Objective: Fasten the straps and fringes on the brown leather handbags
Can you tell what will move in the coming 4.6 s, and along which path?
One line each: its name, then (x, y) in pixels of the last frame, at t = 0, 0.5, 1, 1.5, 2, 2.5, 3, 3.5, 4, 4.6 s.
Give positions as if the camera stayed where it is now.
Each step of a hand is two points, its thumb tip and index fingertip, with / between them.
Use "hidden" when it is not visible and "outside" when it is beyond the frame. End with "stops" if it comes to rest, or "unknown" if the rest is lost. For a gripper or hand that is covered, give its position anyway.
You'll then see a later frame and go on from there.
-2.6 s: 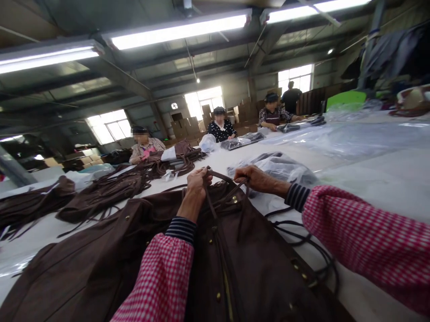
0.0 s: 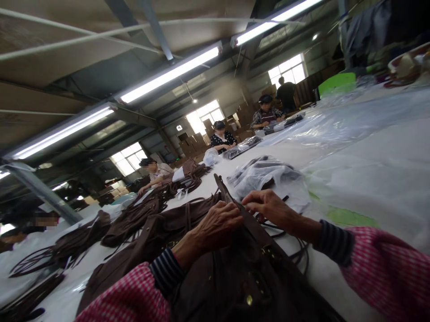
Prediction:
brown leather handbag with brass buckles: (235, 264) (231, 268) (232, 272) (229, 279) (230, 277) (231, 275) (228, 282) (232, 282) (228, 263) (230, 269)
left hand: (235, 228)/(238, 227) (205, 245)/(220, 229) (202, 240)/(205, 244) (221, 256)/(223, 241) (222, 255)/(214, 256) (222, 241)/(219, 245) (219, 241)/(218, 244) (207, 249)/(222, 240) (203, 241)/(225, 237) (209, 241)/(218, 239)
right hand: (246, 209)/(240, 209) (242, 231)/(241, 231) (223, 211)/(218, 210) (216, 229)/(216, 224) (217, 223)/(215, 223) (221, 220)/(219, 222) (225, 244)/(223, 249) (227, 243)/(227, 248) (226, 243)/(223, 242) (368, 231)/(370, 233)

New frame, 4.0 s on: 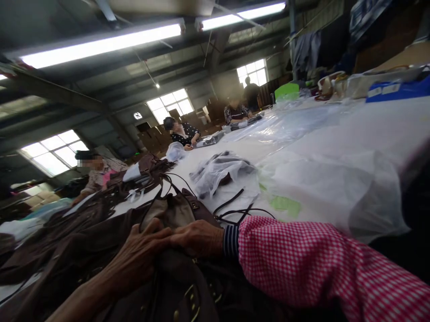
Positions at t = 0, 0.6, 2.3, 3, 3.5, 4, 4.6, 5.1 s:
brown leather handbag with brass buckles: (178, 273) (181, 278) (175, 302) (174, 310) (176, 308) (184, 293) (170, 286) (185, 298)
left hand: (148, 255)/(176, 245) (157, 253)/(169, 248) (160, 250)/(157, 251) (134, 270)/(136, 282) (132, 284)/(137, 284) (165, 234)/(175, 228) (163, 237)/(165, 237) (163, 237)/(168, 240)
right hand: (177, 251)/(174, 250) (297, 215)/(298, 217) (156, 243)/(160, 244) (181, 263)/(178, 261) (171, 240)/(174, 238) (173, 231)/(174, 229) (167, 235)/(166, 235) (219, 209)/(216, 211)

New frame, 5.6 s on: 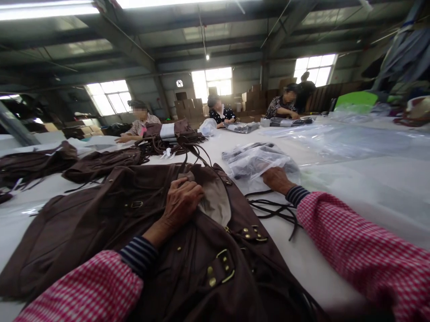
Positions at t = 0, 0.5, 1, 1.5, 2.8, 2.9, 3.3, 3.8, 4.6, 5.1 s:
brown leather handbag with brass buckles: (208, 250) (205, 240) (202, 240) (204, 242) (202, 245) (202, 246) (203, 244) (208, 249) stops
bundled brown strap with metal clasps: hidden (278, 212) (281, 219) (281, 219) (281, 219) (281, 219) (284, 223) (316, 237) (315, 237) (311, 231)
right hand: (266, 176)/(262, 174) (295, 256)/(274, 245) (341, 209)/(335, 205) (323, 207)/(330, 214) (351, 223)/(371, 235) (348, 230)/(356, 239) (283, 224)/(282, 227) (307, 229)/(307, 232) (317, 226)/(324, 240) (336, 279)/(362, 300)

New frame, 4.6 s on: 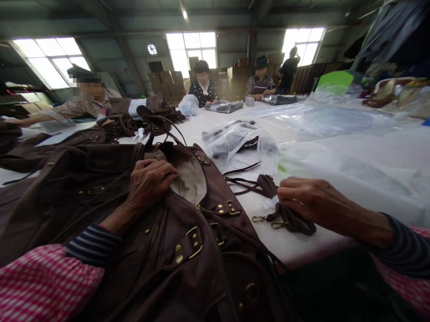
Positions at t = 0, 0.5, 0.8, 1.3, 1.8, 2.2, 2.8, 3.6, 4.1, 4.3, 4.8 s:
brown leather handbag with brass buckles: (181, 233) (182, 233) (182, 232) (182, 232) (191, 234) (183, 234) (181, 235) (185, 232) (185, 230) stops
bundled brown strap with metal clasps: (282, 207) (279, 203) (279, 203) (275, 198) (234, 200) (196, 202) hidden hidden hidden hidden hidden
left hand: (176, 173)/(174, 175) (176, 173)/(175, 175) (176, 173)/(175, 175) (176, 173)/(175, 175) (170, 171)/(169, 176) (165, 173)/(165, 178) (166, 172)/(165, 179) (163, 181)/(170, 178) (164, 180)/(176, 177) (165, 180)/(176, 177) (166, 180)/(174, 174)
right hand: (284, 198)/(289, 210) (296, 240)/(313, 253) (289, 234)/(303, 246) (272, 219)/(269, 216) unknown

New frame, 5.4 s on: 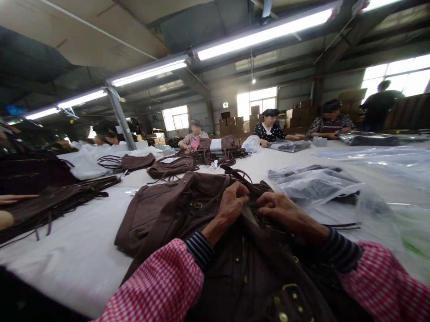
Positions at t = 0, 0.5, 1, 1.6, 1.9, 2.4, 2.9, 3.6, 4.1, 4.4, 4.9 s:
left hand: (247, 201)/(248, 197) (256, 203)/(261, 199) (256, 207)/(259, 207) (256, 205)/(258, 204) (257, 205)/(260, 204) (259, 204)/(259, 204) (260, 203)/(260, 207) (259, 206)/(260, 208) stops
right hand: (259, 211)/(257, 209) (258, 206)/(259, 210) (260, 207)/(260, 207) (267, 205)/(264, 204) (268, 194)/(265, 193) (266, 192)/(268, 196) (261, 199)/(262, 202) (260, 202)/(262, 204) (262, 202)/(263, 205) (260, 208)/(262, 209) (257, 204)/(261, 208)

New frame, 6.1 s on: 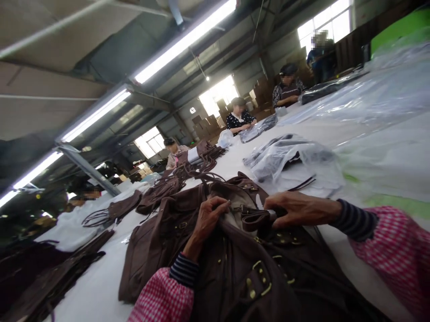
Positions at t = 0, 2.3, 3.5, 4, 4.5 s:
brown leather handbag with brass buckles: (252, 259) (248, 215) (255, 231) (257, 247) (250, 256)
right hand: (272, 224)/(273, 220) (236, 179)/(234, 175) (254, 184)/(254, 188) (289, 232)/(292, 234) (293, 230)/(290, 226)

